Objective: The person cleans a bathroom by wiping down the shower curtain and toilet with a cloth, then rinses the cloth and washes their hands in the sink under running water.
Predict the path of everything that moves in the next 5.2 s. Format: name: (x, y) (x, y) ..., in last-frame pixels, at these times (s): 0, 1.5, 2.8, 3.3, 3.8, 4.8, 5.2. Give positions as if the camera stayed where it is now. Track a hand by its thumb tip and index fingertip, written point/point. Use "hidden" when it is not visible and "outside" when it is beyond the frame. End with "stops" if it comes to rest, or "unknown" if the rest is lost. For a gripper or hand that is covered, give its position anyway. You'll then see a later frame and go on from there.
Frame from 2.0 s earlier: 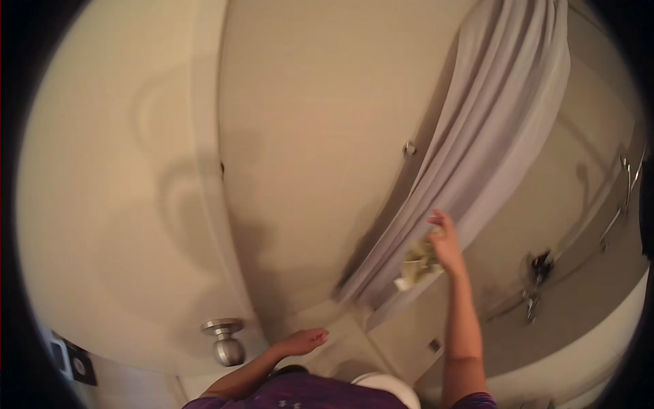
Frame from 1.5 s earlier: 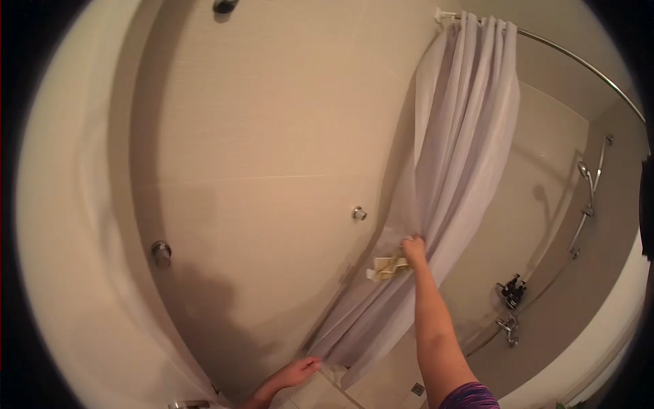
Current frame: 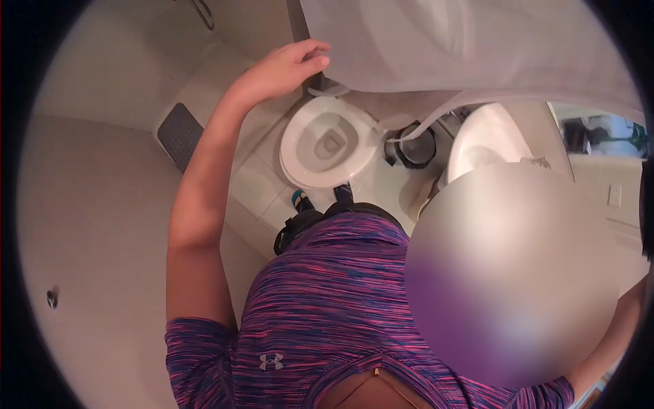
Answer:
beige cleaning cloth: hidden hidden hidden hidden (582, 380) (595, 352) hidden
pale lavender shower curtain: (470, 49) (508, 130) hidden hidden (590, 122) hidden hidden
white toilet seat: (329, 141) (367, 105) (378, 91) (378, 91) (378, 91) hidden hidden
left hand: (327, 58)/(326, 48) (377, 100)/(379, 95) unknown

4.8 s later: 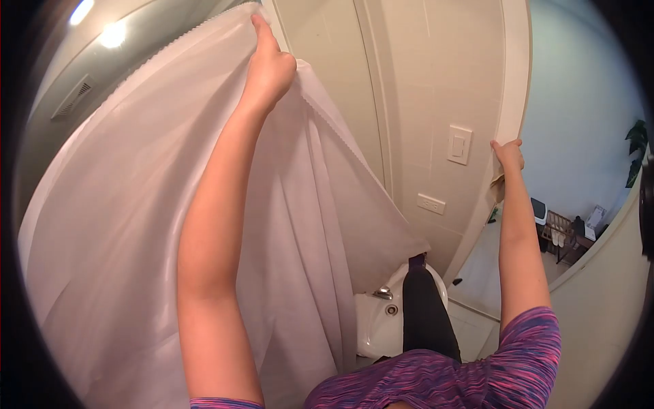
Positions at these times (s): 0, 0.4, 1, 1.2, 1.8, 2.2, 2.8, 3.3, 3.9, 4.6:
beige cleaning cloth: (497, 188) (341, 112) (348, 33) (352, 27) (368, 23) (364, 12) (373, 32) (366, 13) (375, 18) (372, 20)
pale lavender shower curtain: (266, 235) (255, 186) (241, 132) (246, 128) (249, 122) (250, 118) (252, 129) (255, 125) (254, 129) (257, 119)
left hand: (283, 56)/(250, 21) outside outside outside outside outside outside outside (196, 1)/outside outside
right hand: (493, 139)/(516, 144) (330, 45)/(339, 31) outside outside outside outside outside outside outside outside

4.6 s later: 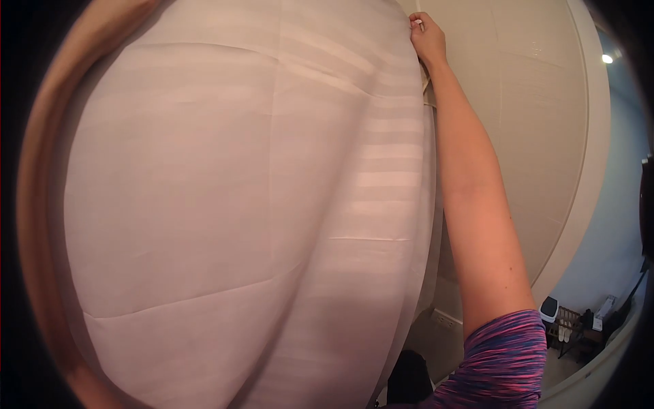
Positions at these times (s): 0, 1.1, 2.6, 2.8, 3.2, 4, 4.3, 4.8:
beige cleaning cloth: (427, 86) (429, 79) hidden hidden (424, 94) (402, 100) (396, 99) (379, 89)
pale lavender shower curtain: (245, 204) (248, 207) (203, 276) (219, 257) (286, 186) (274, 204) (259, 206) (214, 217)
left hand: outside outside (229, 15)/(226, 5) (266, 27)/(259, 6) (317, 38)/(302, 17) (369, 21)/(372, 20) (358, 10)/(360, 8) outside
right hand: (411, 18)/(410, 17) (416, 18)/(411, 15) (409, 52)/(419, 52) (407, 56)/(409, 51) (418, 46)/(417, 46) (397, 32)/(386, 26) (393, 30)/(381, 24) outside

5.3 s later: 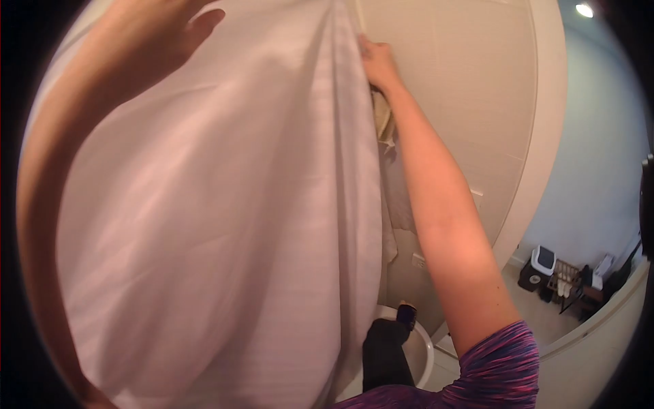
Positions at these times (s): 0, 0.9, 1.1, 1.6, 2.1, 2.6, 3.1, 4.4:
beige cleaning cloth: (382, 118) (413, 316) (373, 373) outside (303, 386) hidden hidden hidden
pale lavender shower curtain: (230, 204) (263, 374) (267, 363) (263, 356) (257, 346) (249, 298) (285, 273) (286, 334)
left hand: (206, 24)/outside outside outside outside (285, 397)/(273, 392) (298, 357)/(282, 348) (285, 358)/(269, 354) outside
right hand: (356, 52)/(360, 35) (384, 284)/(386, 275) (340, 364)/(342, 359) outside (273, 379)/(267, 353) (282, 315)/(283, 309) (365, 191)/(365, 187) (283, 104)/(291, 99)

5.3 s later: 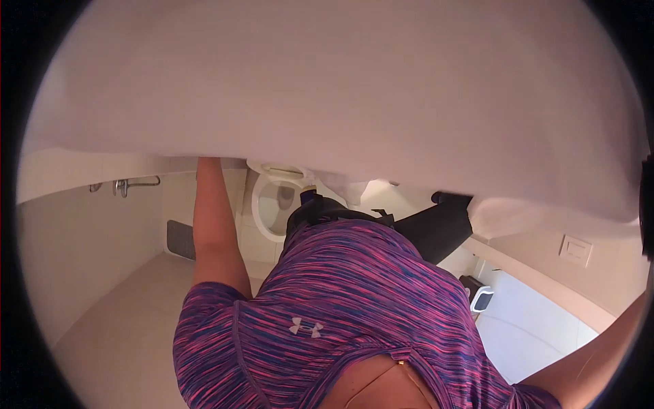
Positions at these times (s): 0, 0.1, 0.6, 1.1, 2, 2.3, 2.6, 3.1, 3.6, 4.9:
pale lavender shower curtain: (347, 97) (367, 91) (565, 19) hidden hidden hidden hidden hidden hidden hidden

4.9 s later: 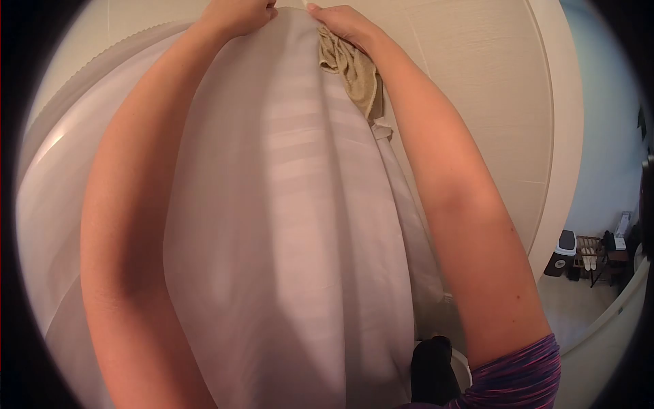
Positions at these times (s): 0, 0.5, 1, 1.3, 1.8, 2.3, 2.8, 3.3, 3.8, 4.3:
beige cleaning cloth: (353, 74) (346, 68) (338, 68) (355, 89) (344, 63) (341, 68) (346, 79) (349, 81) (353, 89) (509, 202)
pale lavender shower curtain: (255, 210) (259, 216) (257, 202) (265, 204) (267, 193) (264, 188) (262, 190) (266, 189) (266, 193) (279, 201)
left hand: (260, 11)/(261, 15) (276, 3)/(269, 1) (279, 0)/outside (289, 4)/(282, 4) (300, 3)/(294, 3) (287, 5)/(290, 5) (289, 3)/(290, 4) (291, 0)/(290, 3) outside outside
right hand: (313, 19)/(315, 31) (299, 13)/(307, 23) (299, 13)/(311, 18) (313, 28)/(316, 38) (307, 11)/(320, 14) (312, 9)/(306, 10) (321, 18)/(306, 14) (324, 19)/(309, 12) (326, 23)/(312, 16) (515, 119)/(508, 93)

